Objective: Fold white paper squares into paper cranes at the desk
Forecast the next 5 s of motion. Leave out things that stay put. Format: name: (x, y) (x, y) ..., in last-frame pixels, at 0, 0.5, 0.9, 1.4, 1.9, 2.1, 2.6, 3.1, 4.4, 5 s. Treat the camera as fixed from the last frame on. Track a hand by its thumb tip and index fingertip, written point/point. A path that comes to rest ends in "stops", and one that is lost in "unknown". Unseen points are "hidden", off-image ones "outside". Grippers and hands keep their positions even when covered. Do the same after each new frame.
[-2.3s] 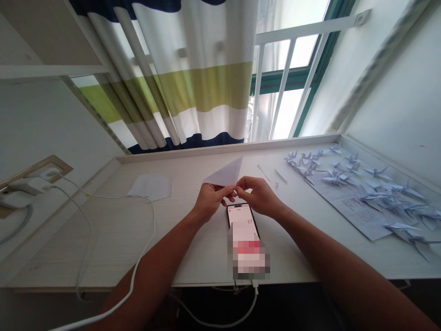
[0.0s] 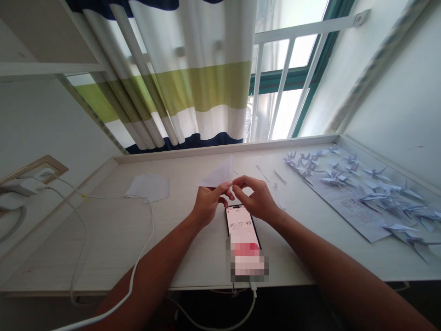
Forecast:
white folded paper square: (220, 175) (222, 174) (222, 174) (222, 175) (219, 174) (218, 173) (219, 175) (220, 175) (222, 188) (223, 188)
left hand: (231, 182)/(231, 186) (232, 184)/(231, 187) (229, 182)/(229, 182) (231, 183)/(229, 183) (229, 180)/(228, 182) (227, 180)/(226, 182) (228, 180)/(227, 181) (229, 181)/(228, 183) (228, 201)/(235, 192) (228, 199)/(234, 192)
right hand: (234, 186)/(232, 189) (233, 186)/(232, 191) (234, 186)/(232, 191) (233, 186)/(232, 192) (230, 181)/(230, 186) (228, 183)/(227, 188) (232, 186)/(226, 181) (233, 187)/(228, 187) (234, 194)/(232, 195) (232, 189)/(234, 193)

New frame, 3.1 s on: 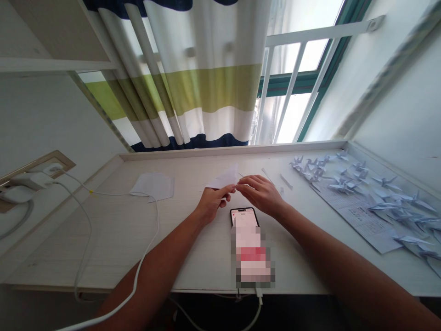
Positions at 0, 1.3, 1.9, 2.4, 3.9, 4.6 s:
white folded paper square: (227, 177) (227, 191) (228, 190) (231, 189) (234, 188) (234, 187)
left hand: (237, 184)/(235, 186) (233, 203)/(240, 195) (233, 202)/(239, 195) (233, 202)/(239, 195) (236, 198)/(241, 192) (237, 198)/(240, 190)
right hand: (240, 190)/(234, 189) (240, 197)/(238, 198) (238, 192)/(239, 196) (239, 189)/(239, 192) (240, 184)/(239, 187) (240, 182)/(239, 184)

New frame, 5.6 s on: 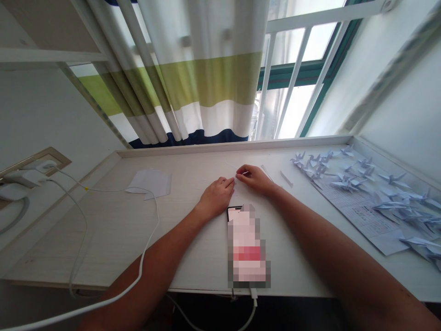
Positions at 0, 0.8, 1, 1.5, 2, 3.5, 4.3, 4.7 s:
thin white paper strip: hidden hidden hidden (234, 172) (238, 176) (231, 175) (235, 170) (240, 165)
left hand: (234, 190)/(237, 183) (233, 191)/(236, 183) (233, 191)/(236, 183) (233, 191)/(236, 184) (232, 191)/(236, 183) (230, 192)/(235, 182) (231, 192)/(235, 181) (230, 191)/(231, 175)
right hand: (237, 175)/(237, 176) (236, 175)/(235, 169) (237, 174)/(235, 168) (238, 166)/(237, 162) (243, 169)/(241, 165) (234, 170)/(235, 172) (237, 163)/(237, 166) (247, 166)/(246, 154)

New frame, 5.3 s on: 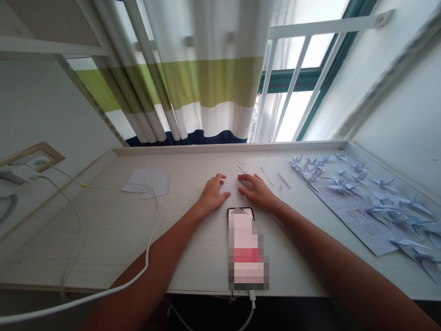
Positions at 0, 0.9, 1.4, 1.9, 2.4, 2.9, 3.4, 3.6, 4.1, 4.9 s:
white folded paper square: (229, 187) (229, 198) (228, 208) (231, 203) (229, 209) (231, 208) (230, 206) (231, 207) (231, 209) (230, 204)
left hand: (228, 193)/(227, 179) (235, 187)/(234, 191) (236, 193)/(235, 196) (236, 187)/(235, 190) (237, 193)/(236, 196) (237, 192)/(236, 195) (236, 190)/(236, 192) (237, 191)/(237, 193) (240, 195)/(237, 200) (236, 189)/(233, 195)
right hand: (240, 188)/(237, 178) (237, 192)/(235, 196) (238, 195)/(238, 203) (237, 187)/(239, 196) (239, 195)/(239, 203) (239, 194)/(240, 201) (237, 191)/(239, 198) (237, 191)/(239, 198) (239, 192)/(240, 200) (236, 188)/(234, 194)

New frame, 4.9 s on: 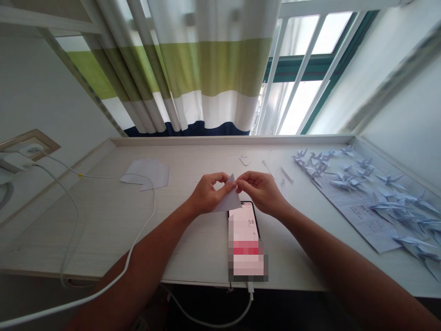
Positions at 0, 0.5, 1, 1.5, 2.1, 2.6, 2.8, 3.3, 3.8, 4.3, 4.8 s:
white folded paper square: (230, 198) (231, 199) (228, 198) (230, 199) (224, 189) (226, 185) (239, 177) (236, 174) (236, 173) (240, 188) (245, 179)
left hand: (237, 182)/(234, 188) (238, 184)/(236, 189) (235, 181)/(233, 186) (238, 184)/(235, 190) (228, 172)/(226, 178) (226, 167)/(222, 167) (235, 177)/(229, 170) (229, 172)/(227, 165) (225, 169)/(223, 170) (227, 178)/(230, 183) (240, 183)/(238, 185)
right hand: (237, 181)/(235, 187) (238, 185)/(238, 190) (236, 184)/(235, 189) (239, 187)/(238, 193) (263, 160)/(265, 175) (232, 180)/(231, 187) (237, 173)/(242, 181) (242, 170)/(255, 181) (245, 173)/(245, 173) (252, 171)/(248, 171) (245, 174)/(244, 176)

